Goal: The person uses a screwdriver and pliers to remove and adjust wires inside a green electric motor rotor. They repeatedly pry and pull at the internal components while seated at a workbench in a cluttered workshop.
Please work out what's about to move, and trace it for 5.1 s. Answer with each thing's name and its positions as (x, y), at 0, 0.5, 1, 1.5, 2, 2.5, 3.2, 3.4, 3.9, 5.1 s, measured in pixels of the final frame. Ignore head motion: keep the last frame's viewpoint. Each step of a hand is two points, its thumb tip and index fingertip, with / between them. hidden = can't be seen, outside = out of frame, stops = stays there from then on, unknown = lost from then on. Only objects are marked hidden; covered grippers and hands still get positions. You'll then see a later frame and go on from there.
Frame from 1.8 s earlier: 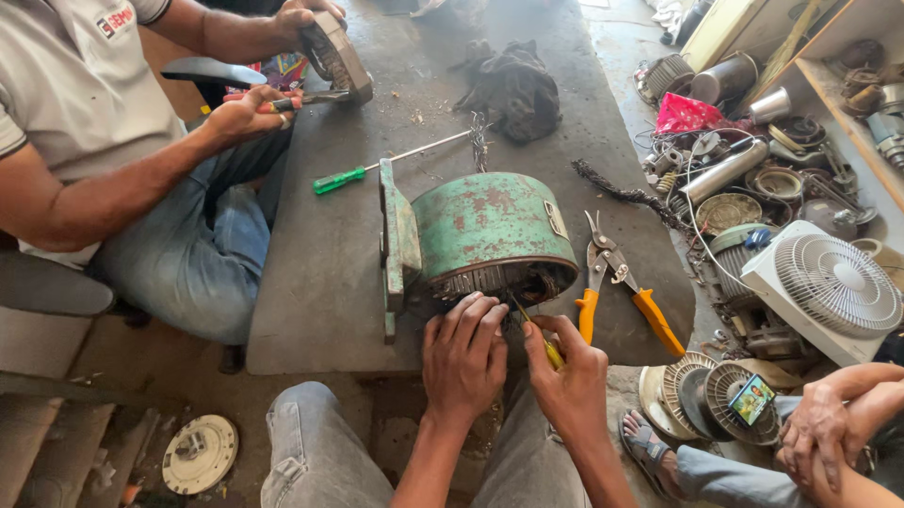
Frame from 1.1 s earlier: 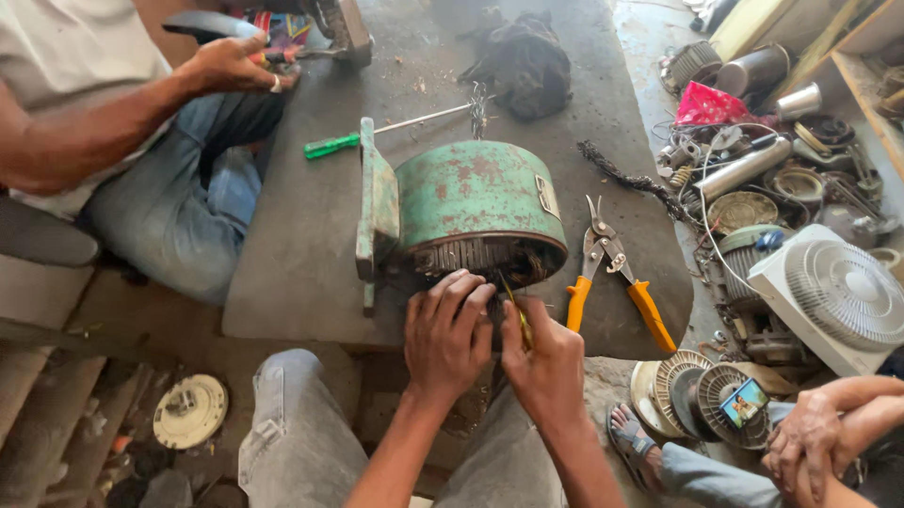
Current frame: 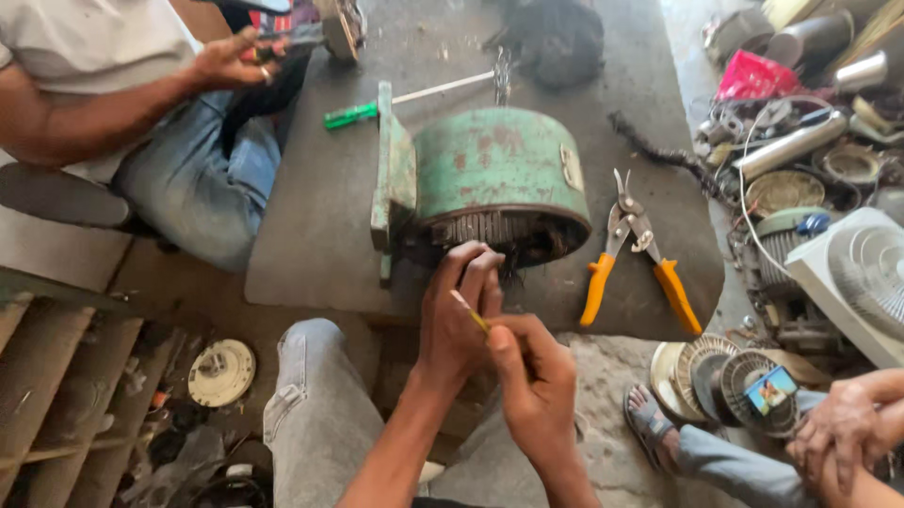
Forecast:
small yellow screwdriver: (483, 325) (530, 396) (548, 379) (551, 400) (543, 400) (533, 404) (535, 419) (530, 415) (544, 325) (508, 275)
left hand: (494, 278)/(494, 257) (504, 263)/(493, 254) (504, 260)/(493, 259) (503, 240)/(490, 237) (514, 263)/(505, 257) (482, 236)/(500, 231) (468, 222)/(474, 211) (472, 219)/(475, 201) (477, 289)/(475, 275) (473, 274)/(470, 255)
right hand: (497, 338)/(485, 337) (545, 407)/(537, 402) (562, 394)/(553, 387) (562, 409)/(554, 404) (549, 402)/(546, 395) (537, 408)/(539, 402) (539, 420)/(539, 417) (536, 423)/(537, 418) (539, 328)/(544, 309) (521, 286)/(511, 272)

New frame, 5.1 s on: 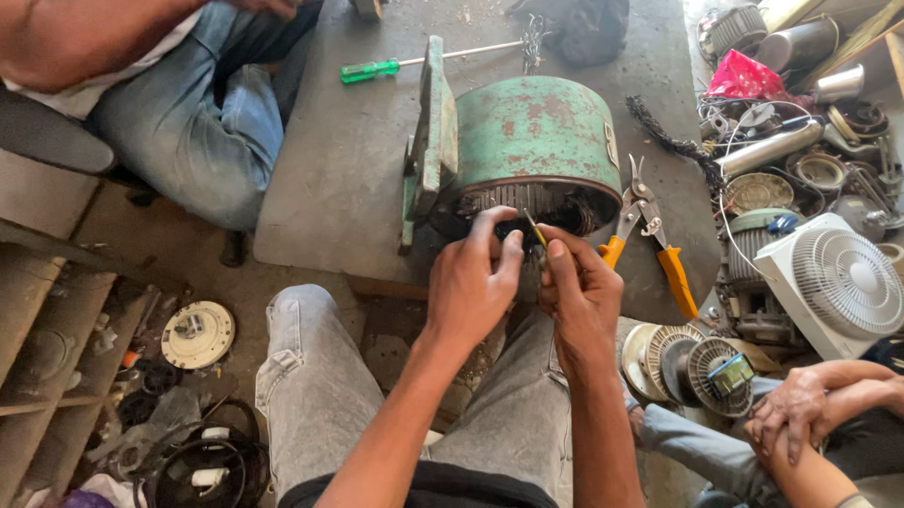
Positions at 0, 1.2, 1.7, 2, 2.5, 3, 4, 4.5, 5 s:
small yellow screwdriver: (544, 243) (563, 349) (561, 351) (567, 354) (566, 359) (571, 273) (560, 271) (561, 302) (590, 377)
left hand: (517, 239)/(511, 219) (538, 201)/(533, 239) (520, 195)/(534, 196) (515, 190)/(518, 186) (528, 182)/(539, 173) (541, 253)/(530, 238) (532, 247)/(527, 236) (537, 234)/(526, 239) (551, 215)/(540, 232)
right hand: (557, 255)/(545, 241) (567, 352)/(560, 333) (564, 352)/(557, 335) (571, 357)/(565, 339) (569, 361)/(563, 344) (574, 278)/(573, 260) (560, 261)/(563, 248) (557, 290)/(562, 273) (589, 374)/(589, 358)

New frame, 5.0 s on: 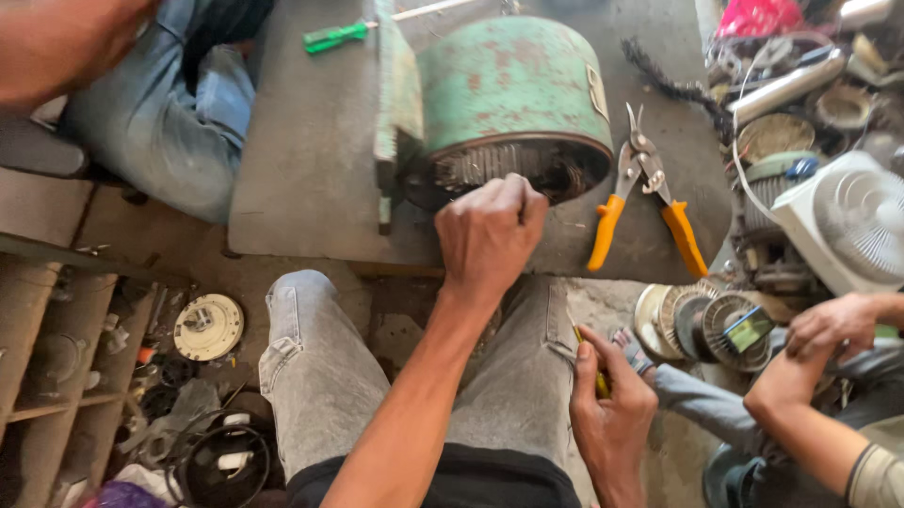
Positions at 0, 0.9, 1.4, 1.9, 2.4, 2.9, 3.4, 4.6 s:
small yellow screwdriver: (586, 350) (467, 343) (488, 312) (509, 280) (530, 249) (546, 275) (576, 325) (441, 346)
red-handled pliers: outside outside outside outside outside outside outside (378, 127)
left hand: (527, 181)/(519, 201) (441, 307)/(470, 292) (324, 124)/(328, 119) (396, 335)/(425, 312) (465, 240)/(466, 219) (524, 184)/(510, 215) (518, 179)/(508, 214) (383, 150)/(368, 129)
right hand: (585, 348)/(585, 330) (462, 353)/(476, 319) (465, 351)/(473, 341) (419, 358)/(427, 334) (527, 267)/(541, 241) (538, 275)/(549, 262) (568, 324)/(575, 308) (469, 353)/(474, 327)

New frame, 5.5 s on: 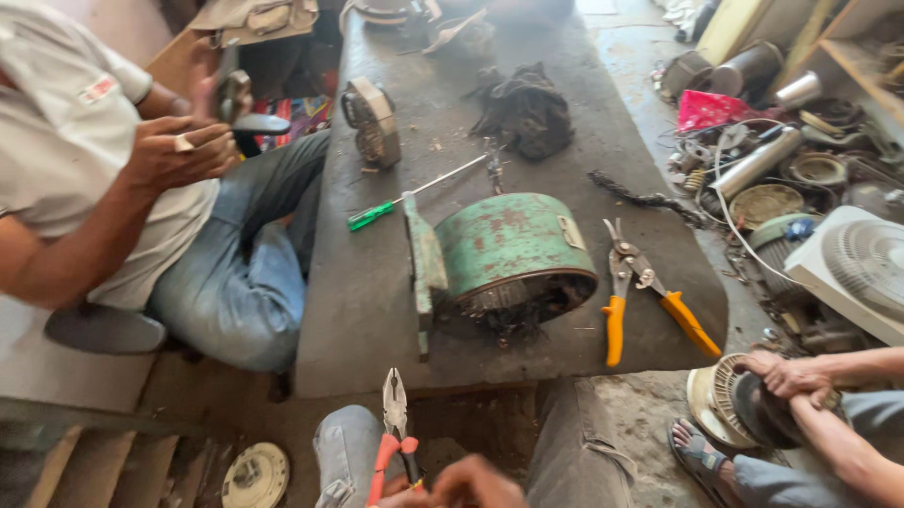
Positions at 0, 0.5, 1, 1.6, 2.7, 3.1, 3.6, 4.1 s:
small yellow screwdriver: (428, 466) (390, 474) (477, 182) (510, 166) (510, 162) (509, 157) stops
red-handled pliers: (395, 442) (544, 423) (555, 400) (539, 369) (535, 368) (536, 368) (535, 384) (543, 365)
left hand: (437, 477)/(445, 469) (447, 486)/(467, 471) (508, 178)/(503, 153) (522, 172)/(502, 167) (514, 169)/(494, 164) (513, 167)/(493, 163) stops
right hand: (664, 417)/(676, 393) (540, 446)/(522, 420) (545, 457)/(536, 400) (539, 429)/(525, 372) (539, 427)/(528, 373) (520, 416)/(516, 371) (531, 442)/(517, 379) (543, 434)/(527, 370)

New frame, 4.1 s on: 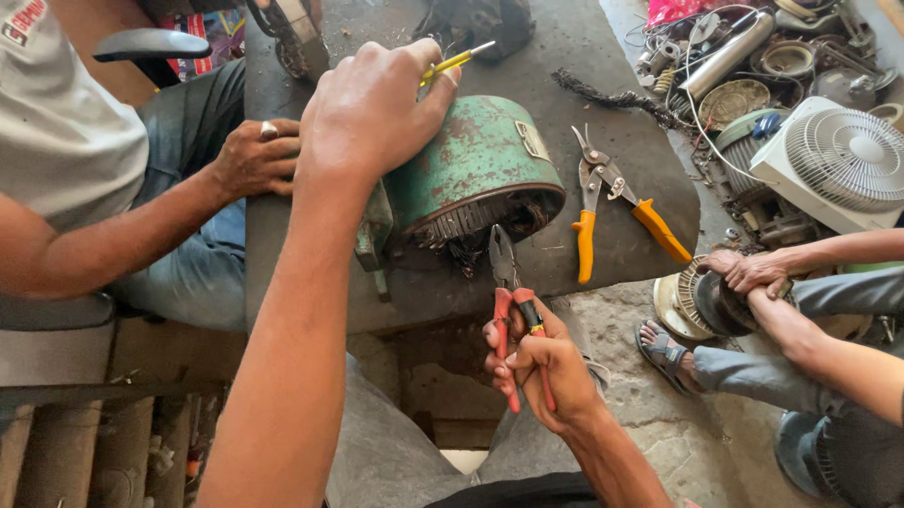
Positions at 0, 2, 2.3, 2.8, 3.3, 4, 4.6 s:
small yellow screwdriver: (449, 63) (370, 89) (502, 397) (516, 409) (482, 396) (475, 387) (410, 303)
red-handled pliers: (513, 296) (568, 322) (549, 361) (529, 378) (540, 384) (532, 370) (517, 302)
left hand: (450, 76)/(429, 70) (406, 120)/(392, 117) (549, 384)/(503, 343) (521, 388)/(495, 365) (507, 377)/(511, 393) (511, 379)/(519, 392) (432, 230)/(421, 255)
right hand: (519, 364)/(498, 303) (577, 368)/(568, 341) (578, 428)/(563, 357) (560, 443)/(517, 375) (577, 440)/(538, 382) (566, 423)/(535, 371) (529, 326)/(507, 304)

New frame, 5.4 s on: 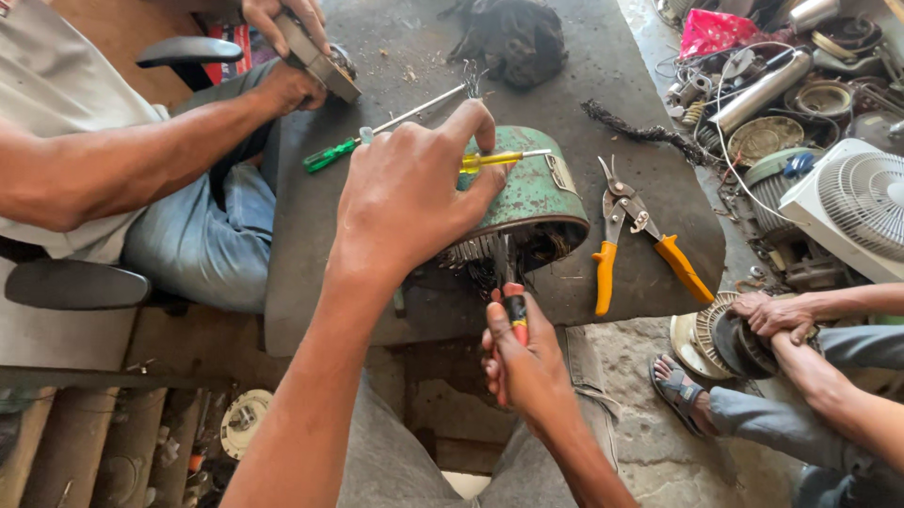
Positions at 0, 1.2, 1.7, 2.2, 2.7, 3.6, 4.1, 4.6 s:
small yellow screwdriver: (494, 159) (485, 159) (485, 165) (480, 166) (486, 167) (478, 165) (481, 172) (324, 403)
red-handled pliers: (511, 292) (508, 288) (491, 285) (499, 288) (506, 282) (480, 250) (480, 270) (612, 283)
green electric motor housing: (497, 200) (474, 206) (472, 212) (464, 219) (467, 217) (467, 208) (472, 216) (444, 229)
left hand: (504, 170)/(478, 142) (486, 171)/(461, 140) (482, 174)/(456, 139) (480, 176)/(449, 146) (481, 180)/(453, 148) (478, 177)/(451, 145) (481, 179)/(455, 143) (369, 345)/(385, 338)
right hand: (489, 308)/(490, 297) (504, 298)/(493, 297) (475, 302)/(496, 291) (505, 297)/(491, 291) (494, 300)/(501, 286) (474, 235)/(470, 245) (487, 279)/(470, 271) (604, 310)/(625, 314)

